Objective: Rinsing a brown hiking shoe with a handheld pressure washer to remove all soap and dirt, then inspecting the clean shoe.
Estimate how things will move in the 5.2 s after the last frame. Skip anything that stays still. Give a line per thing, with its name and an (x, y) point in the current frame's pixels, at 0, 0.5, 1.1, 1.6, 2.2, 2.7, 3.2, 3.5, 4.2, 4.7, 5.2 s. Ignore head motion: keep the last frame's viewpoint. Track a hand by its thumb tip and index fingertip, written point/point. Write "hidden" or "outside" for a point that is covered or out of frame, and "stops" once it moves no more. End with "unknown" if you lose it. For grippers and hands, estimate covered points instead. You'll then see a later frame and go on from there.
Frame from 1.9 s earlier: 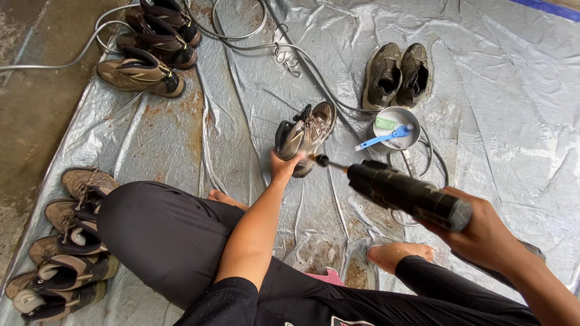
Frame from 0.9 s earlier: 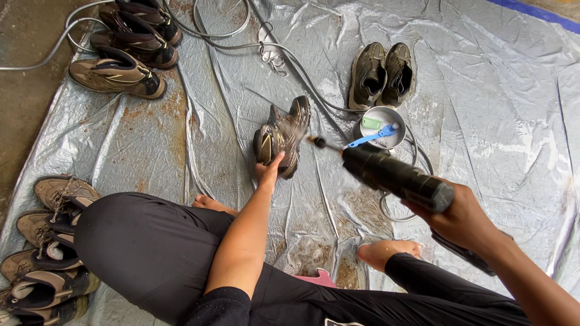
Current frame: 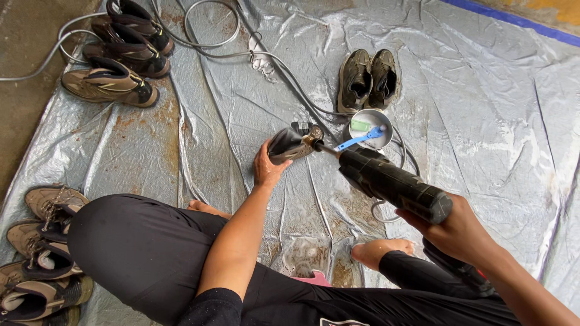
brown hiking shoe: (294, 142) (291, 145) (291, 145) (291, 146) (282, 139) (269, 138) (263, 136) (263, 133) (264, 134) (278, 135) (292, 143)
black cordless pressure washer gun: (394, 184) (385, 183) (388, 186) (389, 174) (385, 181) (372, 194) (371, 187) (369, 183) (368, 167) (375, 174) (379, 182)
left hand: (293, 165)/(270, 140) (289, 171)/(268, 153) (284, 173)/(266, 151) (285, 176)/(267, 154) (292, 168)/(272, 164) (278, 151)/(278, 164) (258, 142)/(273, 163) (265, 138)/(274, 159) (276, 144)/(268, 158) (289, 162)/(259, 153) (290, 174)/(269, 152)
right hand: (403, 219)/(411, 219) (394, 217)/(401, 214) (398, 218)/(404, 214) (396, 205)/(408, 205) (401, 214)/(402, 203) (390, 223)/(393, 215) (388, 217)/(389, 209) (385, 212)/(389, 208) (379, 199)/(384, 192) (390, 205)/(394, 198) (392, 214)/(396, 207)

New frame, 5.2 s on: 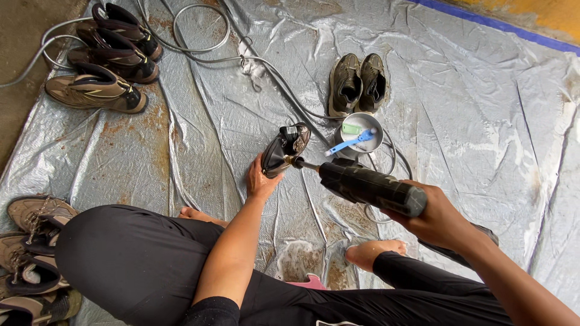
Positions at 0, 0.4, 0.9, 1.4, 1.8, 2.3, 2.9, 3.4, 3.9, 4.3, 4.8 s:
brown hiking shoe: (285, 149) (289, 150) (288, 152) (291, 153) (291, 152) (290, 151) (291, 149) (290, 152) (289, 155) (289, 152) (270, 147)
black cordless pressure washer gun: (372, 187) (363, 194) (368, 188) (343, 197) (325, 200) (299, 216) (301, 206) (338, 181) (340, 183) (373, 168) (405, 142)
left hand: (283, 180)/(262, 158) (289, 182)/(269, 158) (289, 188)/(274, 161) (294, 191)/(279, 162) (298, 190)/(277, 157) (292, 186)/(278, 155) (291, 188)/(278, 159) (305, 194)/(277, 162) (303, 196)/(274, 165) (300, 181)/(276, 168) (266, 166)/(273, 165)
right hand: (387, 218)/(390, 212) (380, 226)/(382, 220) (384, 221)/(387, 215) (361, 231)/(364, 218) (359, 231)/(347, 214) (328, 242)/(321, 233) (328, 237)/(321, 222) (351, 214)/(354, 191) (359, 213)/(361, 201) (383, 199)/(392, 199) (397, 161)/(401, 164)

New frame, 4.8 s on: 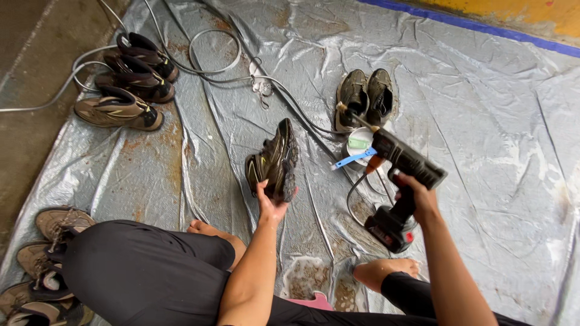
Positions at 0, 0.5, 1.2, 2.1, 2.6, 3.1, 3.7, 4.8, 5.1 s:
brown hiking shoe: (274, 163) (288, 147) (291, 141) (285, 159) (285, 166) stops
black cordless pressure washer gun: (406, 158) (364, 172) (358, 177) (393, 149) (368, 183) (351, 197) (348, 183) (347, 186) (348, 194)
left hand: (269, 181)/(277, 180) (258, 175)/(286, 174) (260, 171)/(286, 171) (298, 180)/(276, 162) (304, 195)/(270, 176) (299, 199)/(269, 185) (301, 197)/(271, 183) stops
right hand: (398, 177)/(404, 180) (358, 192)/(363, 194) (353, 197)/(358, 200) (383, 175)/(391, 181) (379, 213)/(395, 212) (368, 227)/(381, 222) (361, 215)/(373, 211) (361, 217)/(373, 213) (365, 224)/(375, 217)

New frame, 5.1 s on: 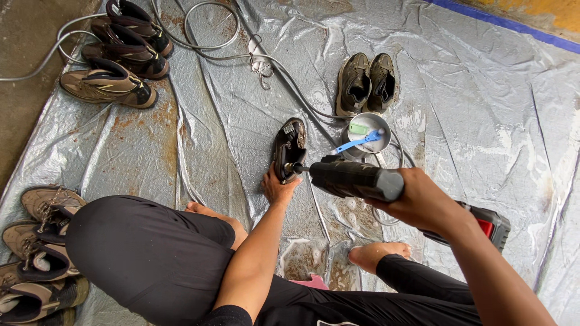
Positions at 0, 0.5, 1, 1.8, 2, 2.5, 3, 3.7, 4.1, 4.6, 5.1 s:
brown hiking shoe: (290, 149) (290, 150) (290, 149) (291, 148) (291, 148) (291, 149) (290, 144) (290, 144) (278, 141) (271, 146) (271, 137)
black cordless pressure washer gun: (355, 179) (355, 172) (359, 168) (362, 167) (363, 170) (364, 159) (362, 147) (359, 143) (380, 148) (373, 145) (376, 163)
left hand: (301, 183)/(273, 165) (301, 184)/(274, 166) (300, 184)/(273, 164) (300, 182)/(273, 162) (299, 183)/(273, 163) (301, 178)/(278, 166) (299, 165)/(278, 154) (304, 164)/(280, 151) (282, 149)/(272, 156) (249, 158)/(262, 157) (249, 144)/(262, 143)
right hand: (372, 210)/(381, 203) (374, 205)/(373, 194) (378, 204)/(380, 195) (378, 201)/(381, 194) (378, 202)/(383, 194) (378, 194)/(379, 184) (375, 176)/(385, 166) (372, 171)/(381, 163) (393, 178)/(400, 167) (384, 176)/(397, 174) (389, 192)/(403, 194)

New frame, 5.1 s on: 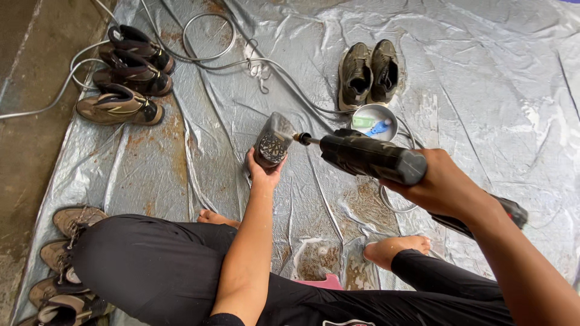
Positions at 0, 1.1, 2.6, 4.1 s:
brown hiking shoe: (274, 140) (264, 134) (262, 177) (321, 120)
black cordless pressure washer gun: (372, 158) (416, 172) (415, 96) (499, 203)
left hand: (252, 149)/(265, 147) (280, 149)/(251, 137) (264, 188)/(243, 197) (310, 155)/(282, 121)
right hand: (387, 187)/(403, 187) (432, 212)/(449, 218) (411, 122)/(421, 124) (349, 120)/(340, 118)

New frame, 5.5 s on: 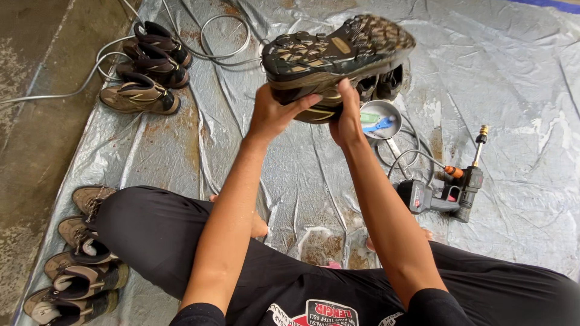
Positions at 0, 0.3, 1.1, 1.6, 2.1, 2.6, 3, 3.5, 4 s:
brown hiking shoe: (333, 65) (331, 65) (326, 61) (384, 84) (338, 68) (343, 64) (350, 74) (333, 113) (315, 121)
left hand: (322, 105)/(308, 82) (321, 105)/(308, 94) (324, 109)/(323, 94) (335, 111)/(334, 117) (340, 120)/(334, 97) (341, 120)/(334, 110) (343, 129)/(336, 123) (308, 105)/(309, 91) (299, 95)/(310, 105)
right hand: (338, 79)/(330, 74) (345, 73)/(326, 85) (380, 51)/(346, 57) (352, 77)/(342, 70) (358, 69)/(351, 78) (380, 64)/(359, 75) (379, 72)/(356, 90) (363, 93)/(363, 124) (329, 112)/(319, 129)

